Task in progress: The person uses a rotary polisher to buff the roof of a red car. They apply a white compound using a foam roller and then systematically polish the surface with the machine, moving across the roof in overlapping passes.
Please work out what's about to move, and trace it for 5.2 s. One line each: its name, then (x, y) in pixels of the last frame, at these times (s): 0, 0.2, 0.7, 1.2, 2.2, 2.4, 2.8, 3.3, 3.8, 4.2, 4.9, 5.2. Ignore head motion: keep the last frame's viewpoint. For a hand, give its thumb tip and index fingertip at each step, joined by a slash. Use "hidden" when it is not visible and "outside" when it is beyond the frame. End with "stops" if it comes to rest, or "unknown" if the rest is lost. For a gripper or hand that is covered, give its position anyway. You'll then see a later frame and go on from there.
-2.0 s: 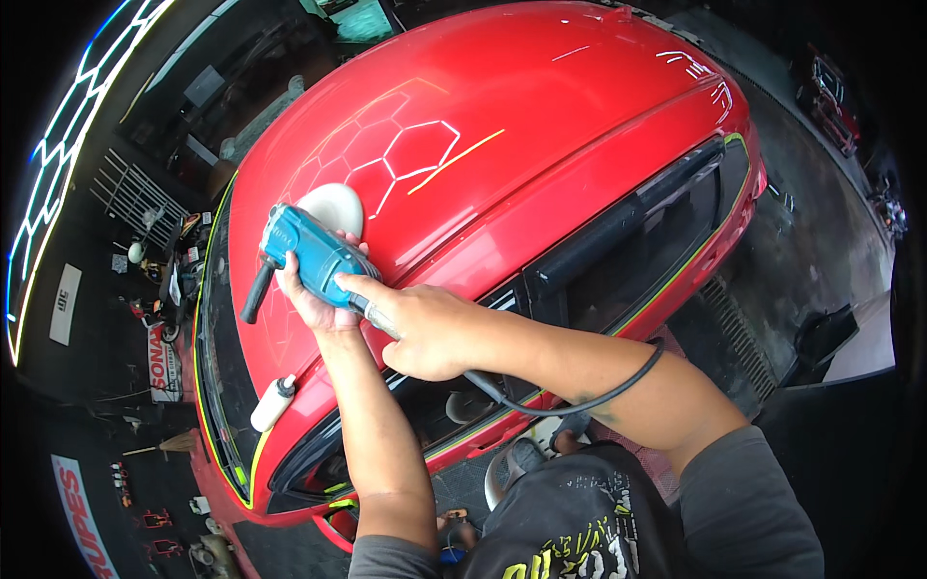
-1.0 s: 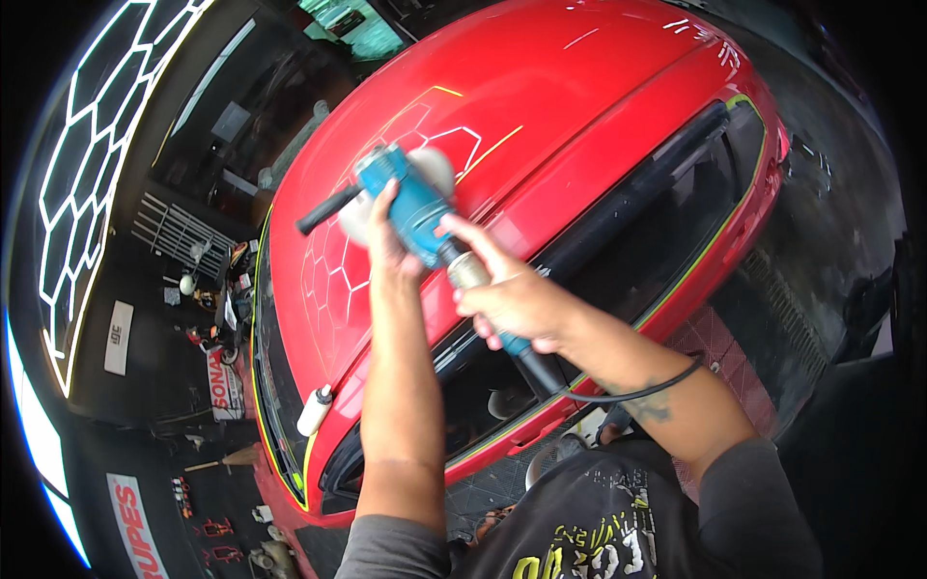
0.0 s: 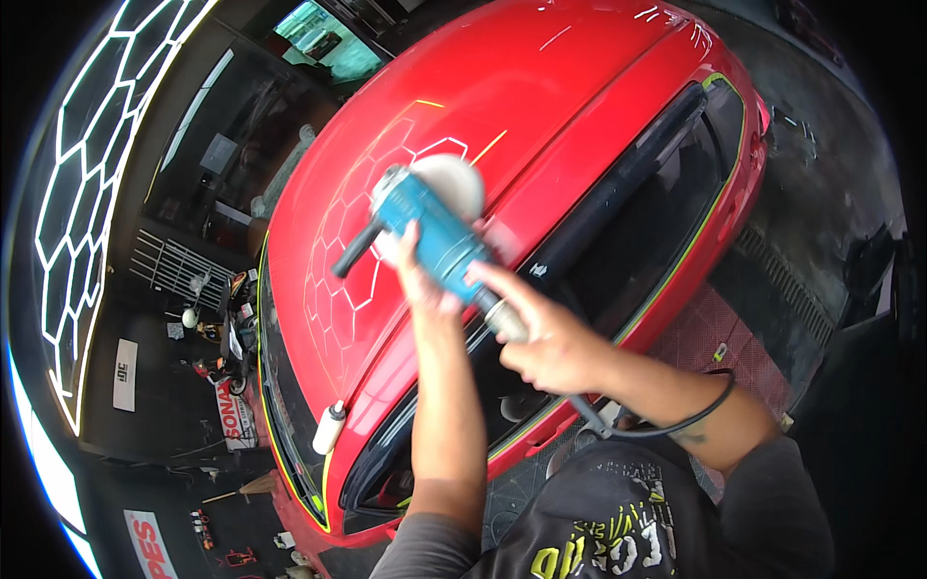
teal rotary polisher: (432, 229) (462, 180) (368, 301) (374, 299) (431, 237) (486, 181) (413, 263) (368, 321) (528, 125) (539, 111) (400, 249) (526, 126)
left hand: (406, 225)/(448, 208) (435, 167)/(472, 158) (348, 314)/(388, 289) (359, 312)/(398, 287) (426, 260)/(465, 242) (485, 188)/(517, 186) (409, 287)/(448, 264) (359, 350)/(396, 321) (511, 124)/(544, 134) (526, 104)/(550, 111) (382, 262)/(416, 240) (527, 117)/(543, 117)
right hand: (508, 348)/(476, 261) (519, 296)/(503, 212) (440, 405)/(414, 354) (450, 414)/(435, 334) (483, 386)/(493, 308) (530, 335)/(548, 245) (483, 401)/(484, 320) (442, 452)/(428, 383) (544, 267)/(569, 180) (567, 243)/(581, 158) (496, 339)/(457, 297) (617, 218)/(598, 153)

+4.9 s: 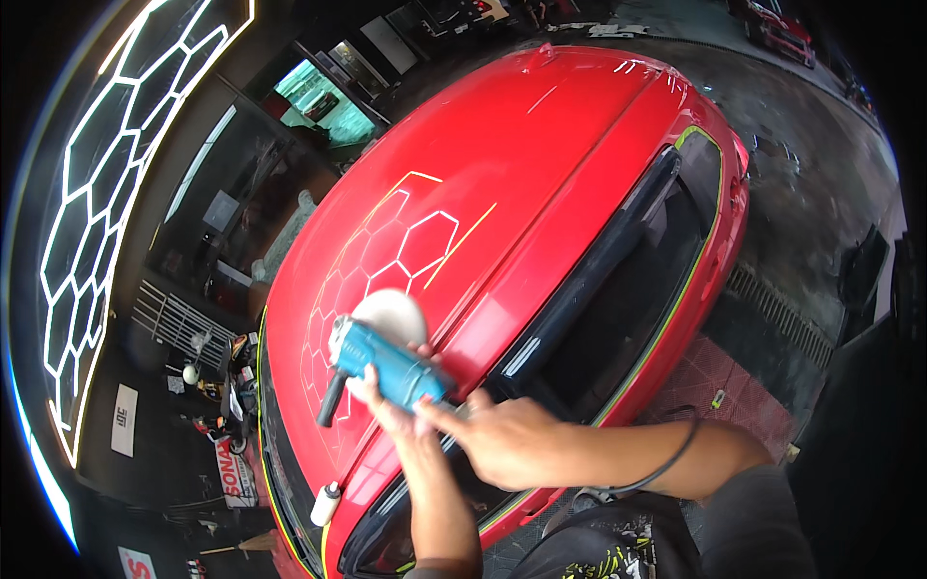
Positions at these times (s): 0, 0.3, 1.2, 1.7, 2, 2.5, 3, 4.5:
teal rotary polisher: (381, 359) (492, 237) (373, 344) (476, 173) (479, 159) (371, 321) (450, 250) (358, 391)
left hand: (366, 369)/(398, 344) (494, 225)/(513, 217) (364, 346)/(391, 317) (369, 426)/(370, 430) (361, 452)/(358, 455) (363, 452)/(367, 463) (362, 451)/(366, 464) (352, 389)/(380, 357)
right hand: (467, 442)/(431, 405) (580, 326)/(560, 263) (476, 380)/(421, 333) (568, 206)/(536, 148) (559, 191)/(532, 130) (485, 339)/(432, 291) (568, 282)/(521, 218) (463, 436)/(400, 382)

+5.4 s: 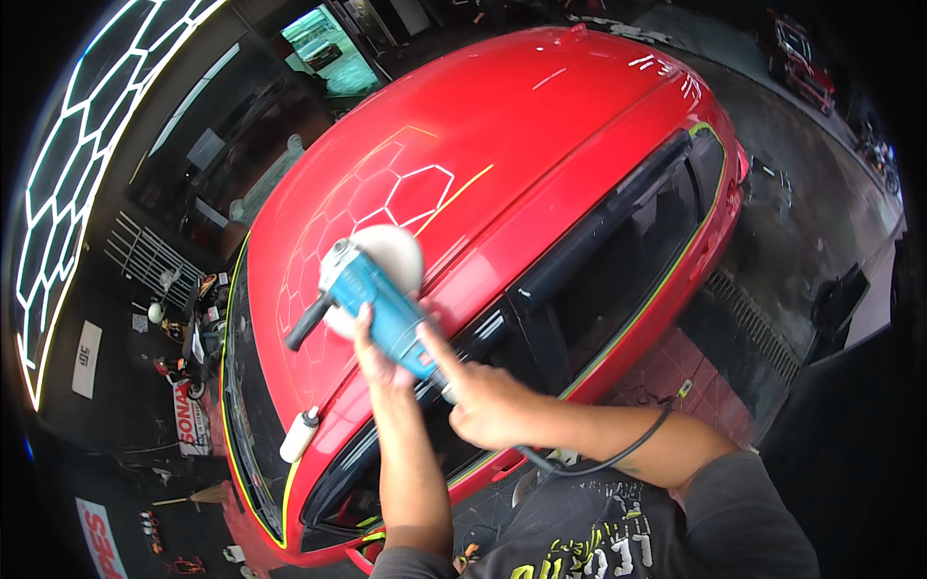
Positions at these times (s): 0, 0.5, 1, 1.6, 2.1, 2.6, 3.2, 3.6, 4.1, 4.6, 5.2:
teal rotary polisher: (375, 300) (374, 302) (572, 152) (475, 262) (441, 308) (638, 113) (580, 145) (549, 171) (650, 108) (563, 204) (368, 351)
left hand: (360, 308)/(407, 291) (347, 314)/(387, 291) (580, 126)/(592, 127) (470, 226)/(494, 215) (428, 295)/(456, 270) (631, 75)/(649, 80) (564, 103)/(587, 104) (540, 124)/(558, 121) (649, 75)/(663, 80) (549, 166)/(567, 163) (341, 360)/(374, 330)
right hand: (463, 408)/(436, 320) (453, 401)/(409, 336) (690, 228)/(656, 160) (679, 283)/(594, 205) (630, 343)/(546, 272) (758, 126)/(701, 76) (748, 133)/(657, 72) (744, 157)/(642, 90) (765, 139)/(713, 83) (734, 223)/(654, 154) (448, 429)/(423, 383)

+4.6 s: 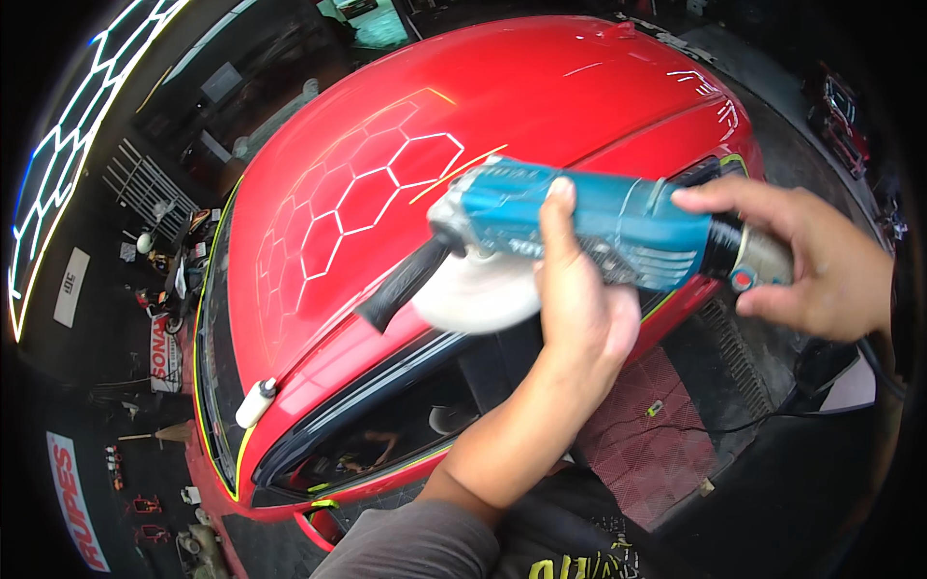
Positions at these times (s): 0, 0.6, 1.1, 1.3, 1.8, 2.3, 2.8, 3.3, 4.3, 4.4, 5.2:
teal rotary polisher: (558, 232) (319, 354) (541, 181) (581, 133) (404, 219) (557, 138) (597, 89) (590, 76) (574, 104) (584, 102) (556, 142)
left hand: (551, 182)/(574, 178) (292, 357)/(331, 325) (524, 170)/(548, 169) (569, 120)/(584, 126) (377, 227)/(396, 201) (525, 161)/(537, 170) (400, 313)/(378, 300) (411, 321)/(376, 306) stops
right hand: (753, 301)/(684, 198) (393, 452)/(371, 401) (589, 307)/(587, 243) (618, 237)/(625, 177) (484, 313)/(463, 246) (632, 220)/(624, 156) (663, 150)/(652, 102) (653, 134)/(640, 87) (644, 163)/(620, 111) (661, 164)/(640, 111) (634, 216)/(606, 159)

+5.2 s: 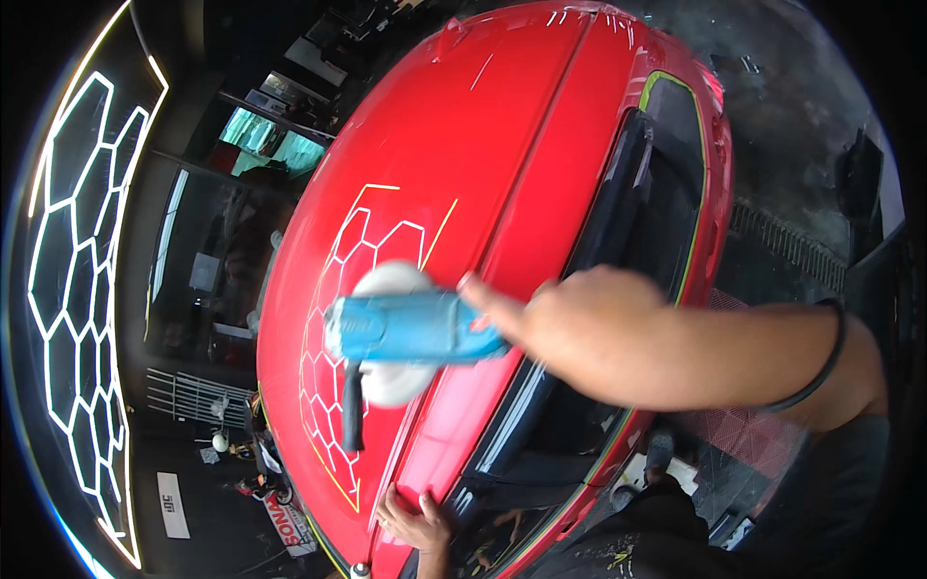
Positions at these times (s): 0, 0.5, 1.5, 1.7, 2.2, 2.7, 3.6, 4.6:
teal rotary polisher: (406, 327) (371, 290) (363, 353) (336, 429) (322, 496) (412, 232) (319, 488) (362, 378)
left hand: (427, 489)/(391, 486) (428, 486)/(395, 486) (440, 474)/(402, 473) (420, 495)/(395, 493) (382, 528)/(377, 529) stops
right hand: (558, 333)/(483, 281) (489, 292)/(449, 241) (523, 355)/(440, 290) (465, 428)/(383, 380) (427, 483)/(358, 452) (567, 254)/(494, 179) (415, 493)/(352, 453) (512, 413)/(429, 350)

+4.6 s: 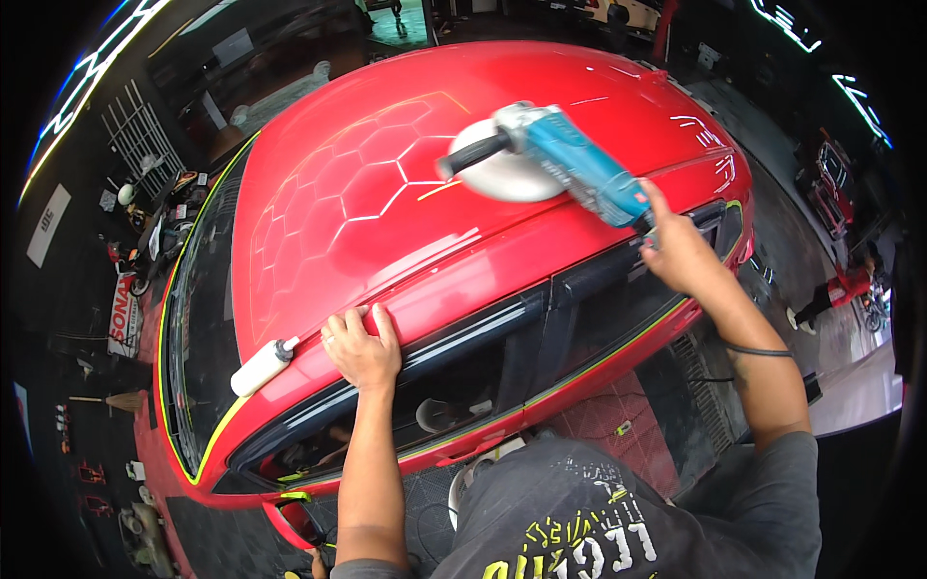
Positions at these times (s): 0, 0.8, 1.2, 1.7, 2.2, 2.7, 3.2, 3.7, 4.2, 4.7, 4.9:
teal rotary polisher: (558, 156) (588, 149) (635, 127) (493, 173) (396, 223) (539, 194) (635, 205) (776, 246) hidden hidden hidden
white polishing compound bottle: (262, 368) (262, 368) (262, 368) (262, 368) (262, 368) (262, 368) (262, 368) (262, 368) (262, 368) (243, 348) (255, 346)
left hand: (376, 307)/(362, 313) (354, 309)/(341, 320) (355, 309)/(342, 312) (468, 180)/(507, 189) (362, 225)/(400, 206) (527, 214)/(555, 203) (723, 419)/(719, 282) outside/(806, 401) (646, 474)/(662, 387) (236, 369)/(211, 327) (249, 377)/(235, 334)
right hand: (650, 247)/(647, 178) (656, 240)/(652, 181) (673, 217)/(684, 169) (580, 266)/(578, 191) (496, 322)/(460, 261) (601, 340)/(607, 285) (635, 475)/(659, 385) (658, 551)/(653, 445) (773, 480)/(807, 402) unknown

